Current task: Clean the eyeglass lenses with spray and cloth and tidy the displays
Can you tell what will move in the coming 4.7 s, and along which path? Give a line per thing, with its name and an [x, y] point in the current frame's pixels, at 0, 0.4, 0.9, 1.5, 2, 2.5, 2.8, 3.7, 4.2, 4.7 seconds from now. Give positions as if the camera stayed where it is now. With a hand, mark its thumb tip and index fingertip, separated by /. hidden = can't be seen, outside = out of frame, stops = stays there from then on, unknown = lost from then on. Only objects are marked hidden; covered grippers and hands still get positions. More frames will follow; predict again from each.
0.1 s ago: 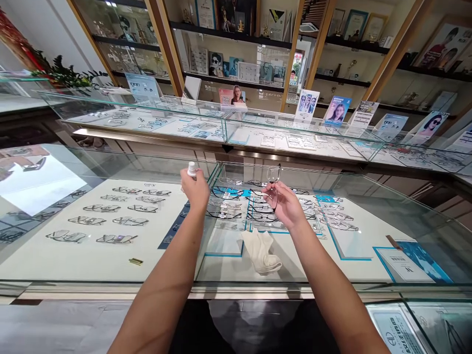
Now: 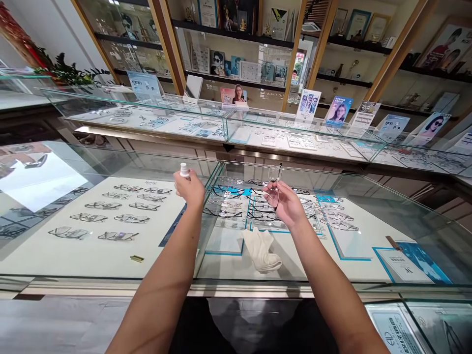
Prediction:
small white spray bottle: [184, 174] [178, 183] [180, 183] stops
thin dark-framed eyeglasses: [274, 187] [275, 187] [277, 185] [287, 180] [289, 179] [287, 178] [285, 179] [269, 182] stops
cream cleaning cloth: [261, 251] [261, 251] [261, 251] [270, 256] [265, 215] [265, 199] [266, 197] [253, 184] [250, 186] [258, 190]
left hand: [191, 171]/[190, 173] [184, 180]/[180, 182] [195, 171]/[175, 164] [257, 272]/[269, 261] [265, 207]/[267, 211] [273, 201]/[268, 204] [273, 200]/[269, 202] [258, 186]/[256, 186] [245, 175]/[247, 176] [257, 184]/[258, 189]
right hand: [276, 184]/[277, 187] [278, 183]/[279, 186] [280, 181]/[281, 184] [289, 177]/[289, 179] [292, 176]/[293, 179] [286, 178]/[287, 183] [284, 179]/[285, 184] [271, 187]/[273, 191] stops

